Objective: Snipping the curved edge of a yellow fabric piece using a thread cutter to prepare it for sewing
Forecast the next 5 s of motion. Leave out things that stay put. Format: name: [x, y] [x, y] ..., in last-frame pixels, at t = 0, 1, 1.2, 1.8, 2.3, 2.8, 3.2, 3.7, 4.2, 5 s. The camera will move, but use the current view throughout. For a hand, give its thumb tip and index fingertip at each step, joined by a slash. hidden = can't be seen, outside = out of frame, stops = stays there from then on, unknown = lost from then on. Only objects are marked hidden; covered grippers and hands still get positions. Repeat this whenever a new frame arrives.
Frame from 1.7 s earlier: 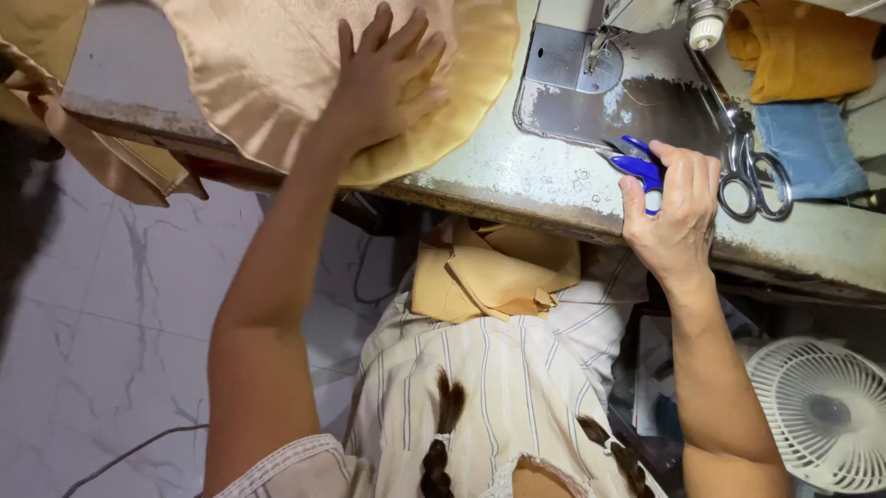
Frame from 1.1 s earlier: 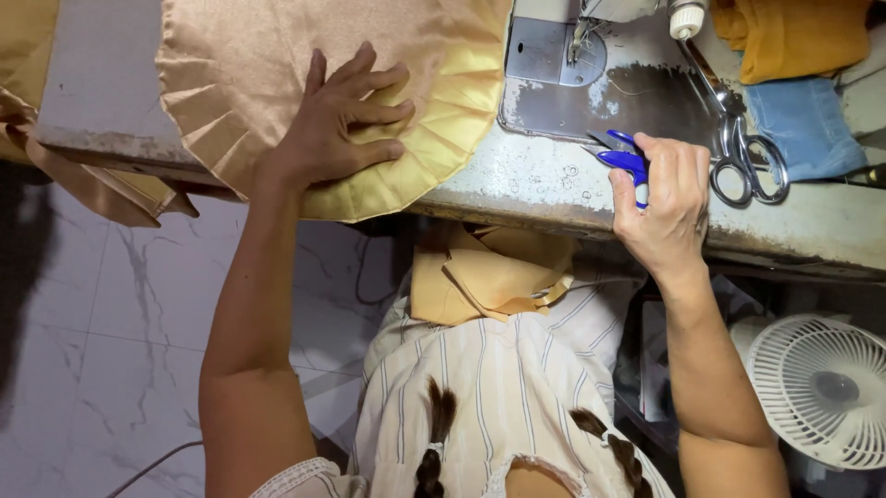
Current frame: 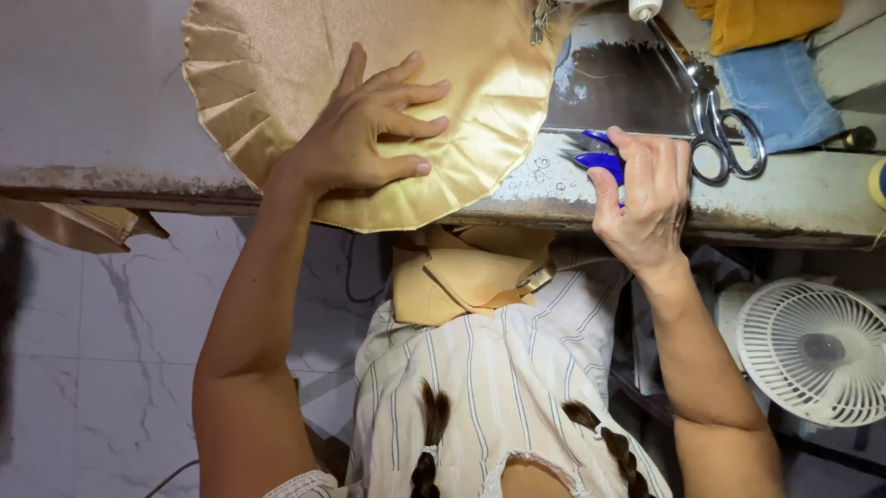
golden yellow satin fabric piece with pleated curved edge: [371, 90] [374, 97] [375, 101] [375, 99] [377, 101] [376, 101] [378, 106] [379, 109] [378, 117] [378, 123]
blue thread cutter: [605, 156] [588, 149] [579, 145] [566, 147] [552, 113] [530, 106] [548, 128] [512, 127] [514, 155] [507, 153]
left hand: [429, 172]/[448, 131] [500, 109]/[493, 121] [517, 132]/[513, 131] [494, 115]/[501, 132] [491, 79]/[487, 96] [482, 73]/[483, 86] [476, 134]/[469, 131] [453, 119]/[448, 128] [448, 155]/[438, 160] [418, 166]/[409, 168]
right hand: [597, 162]/[615, 134] [580, 156]/[586, 132] [574, 151]/[581, 130] [562, 152]/[565, 134] [547, 120]/[555, 102] [522, 106]/[535, 99] [545, 135]/[548, 113] [507, 131]/[514, 119] [511, 164]/[519, 141] [511, 161]/[512, 140]

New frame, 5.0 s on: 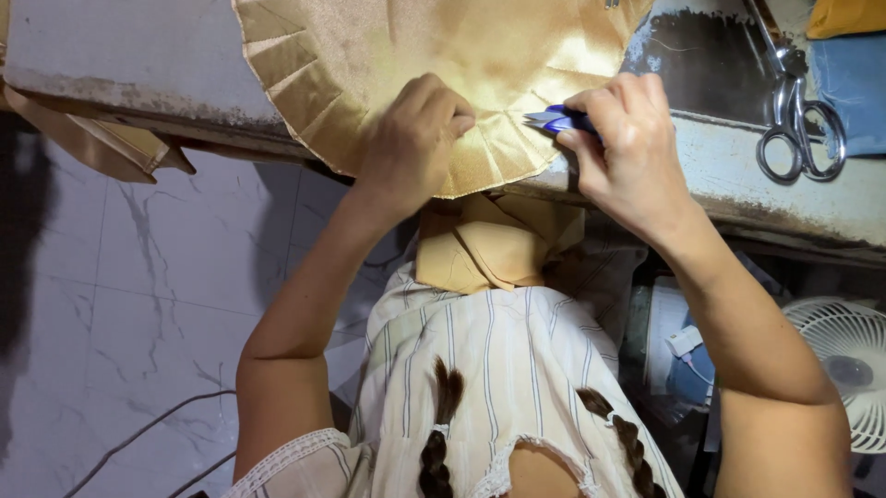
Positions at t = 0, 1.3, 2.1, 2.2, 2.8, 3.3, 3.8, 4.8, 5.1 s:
golden yellow satin fabric piece with pleated curved edge: [432, 72] [438, 76] [428, 51] [423, 53] [440, 69] [439, 68] [445, 73] [439, 72] [438, 70]
blue thread cutter: [565, 120] [510, 132] [547, 152] [553, 145] [620, 140] [617, 146] [665, 135] [552, 138] [554, 122]
left hand: [468, 123]/[459, 124] [464, 138]/[456, 148] [468, 128]/[460, 139] [465, 130]/[466, 140] [544, 99]/[540, 110] [538, 126]/[560, 67] [566, 277]/[574, 279] [522, 147]/[505, 155] [516, 150]/[505, 154]
right hand: [567, 129]/[574, 106] [519, 139]/[522, 121] [548, 171]/[565, 109] [544, 159]/[562, 105] [616, 150]/[627, 125] [617, 149]/[627, 135] [658, 139]/[679, 123] [545, 150]/[570, 131] [551, 131]/[569, 112]

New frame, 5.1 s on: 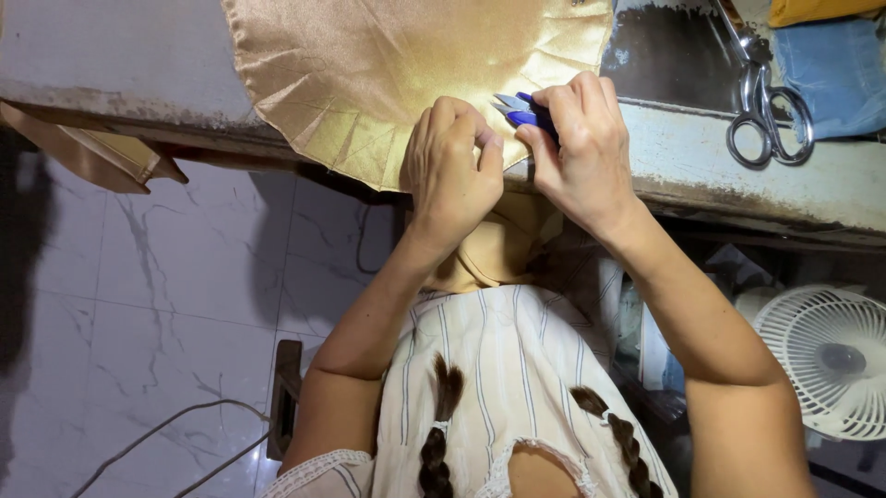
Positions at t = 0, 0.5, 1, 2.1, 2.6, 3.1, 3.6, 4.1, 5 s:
blue thread cutter: [527, 113] [529, 112] [526, 171] [615, 133] [617, 126] [552, 114] [555, 83] [576, 114] [632, 131]
left hand: [493, 142]/[483, 147] [489, 139]/[482, 150] [491, 144]/[485, 154] [402, 84]/[413, 26] [457, 82]/[416, 23] [508, 117]/[503, 120] [521, 120]/[510, 125] [513, 121]/[510, 126] [549, 271]/[551, 273]
right hand: [526, 123]/[541, 104] [531, 117]/[540, 108] [532, 183]/[538, 160] [599, 136]/[619, 119] [602, 130]/[622, 104] [545, 125]/[564, 105] [550, 93]/[569, 73] [569, 126]/[580, 97] [619, 140]/[638, 112]

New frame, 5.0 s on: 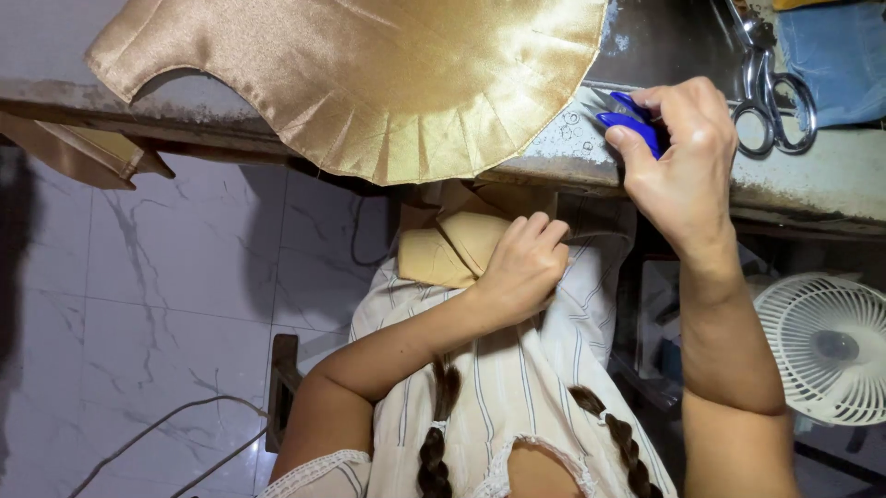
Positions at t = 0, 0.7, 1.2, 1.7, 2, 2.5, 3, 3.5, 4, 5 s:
blue thread cutter: [631, 120] [536, 131] [504, 123] [506, 105] [511, 123] [499, 177] [638, 110] [638, 117] [621, 107] [548, 71]
left hand: [546, 265]/[548, 267] [460, 163]/[458, 113] [492, 151]/[463, 151] [475, 147]/[456, 158] [467, 140]/[452, 156] [467, 146]/[454, 158] [525, 286]/[571, 245] [368, 78]/[360, 3] [419, 78]/[417, 27] [510, 109]/[497, 116]
right hand: [617, 130]/[638, 100] [530, 140]/[552, 119] [496, 135]/[517, 110] [505, 110]/[516, 100] [514, 129]/[523, 118] [499, 186]/[511, 174] [626, 115]/[649, 96] [620, 117]/[646, 102] [605, 109]/[630, 83] [547, 82]/[560, 66]

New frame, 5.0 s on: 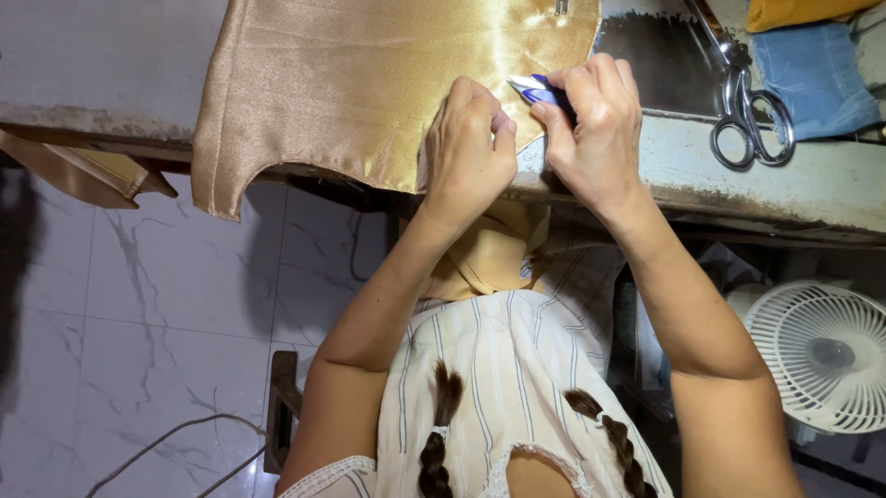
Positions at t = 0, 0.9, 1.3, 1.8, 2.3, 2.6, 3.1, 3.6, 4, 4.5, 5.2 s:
golden yellow satin fabric piece with pleated curved edge: [395, 80] [387, 89] [389, 90] [391, 86] [392, 86] [390, 87] [387, 88] [390, 90] [390, 91] stops
blue thread cutter: [541, 91] [536, 162] [583, 138] [519, 130] [512, 126] [504, 125] [498, 115] [488, 137] [480, 131] [479, 131] [485, 138]
left hand: [506, 126]/[494, 133] [505, 126]/[496, 139] [522, 285]/[545, 262] [458, 148]/[448, 146] [443, 132]/[434, 132] [441, 130]/[431, 132] [440, 130]/[428, 133] [436, 129]/[430, 131] [438, 133]/[433, 134] [439, 132]/[432, 132] [423, 130]/[422, 140]
right hand: [541, 101]/[553, 86] [537, 174]/[546, 154] [575, 153]/[588, 124] [514, 140]/[534, 122] [502, 138]/[521, 118] [497, 135]/[512, 117] [499, 126]/[512, 112] [489, 146]/[502, 128] [478, 142]/[488, 124] [478, 140]/[487, 124] [485, 145]/[495, 133]

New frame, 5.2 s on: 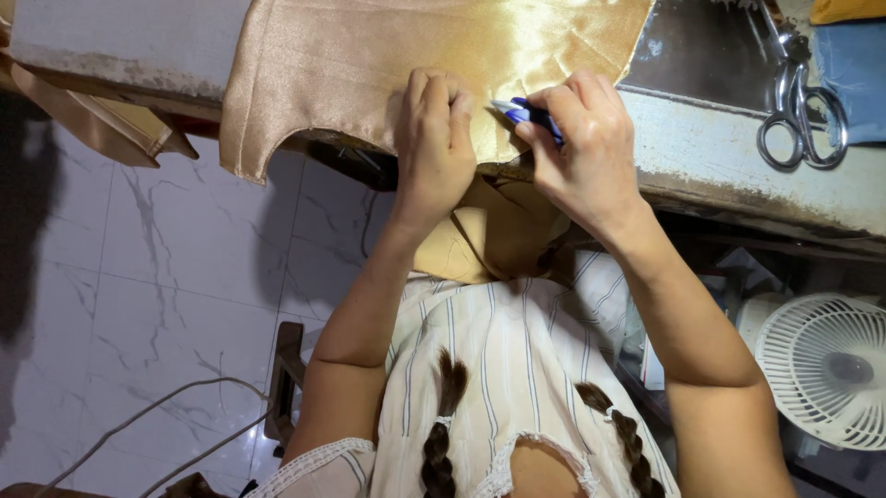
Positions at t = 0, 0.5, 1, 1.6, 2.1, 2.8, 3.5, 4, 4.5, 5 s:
blue thread cutter: [526, 113] [495, 167] [471, 167] [572, 130] [557, 127] [489, 120] [482, 112] [422, 146] [415, 151] [505, 121]
left hand: [462, 100]/[460, 111] [430, 113]/[441, 144] [433, 123]/[441, 147] [555, 276]/[563, 263] [525, 271]/[523, 271] [422, 113]/[424, 122] [416, 118]/[418, 122] [389, 101]/[385, 110] [390, 105]/[384, 114] [413, 76]/[409, 88]
right hand: [526, 121]/[538, 108] [495, 180]/[500, 154] [475, 177]/[476, 163] [567, 142]/[577, 116] [548, 139]/[562, 112] [486, 134]/[499, 102] [486, 118]/[497, 107] [428, 161]/[435, 141] [419, 165]/[426, 146] [497, 135]/[514, 110]

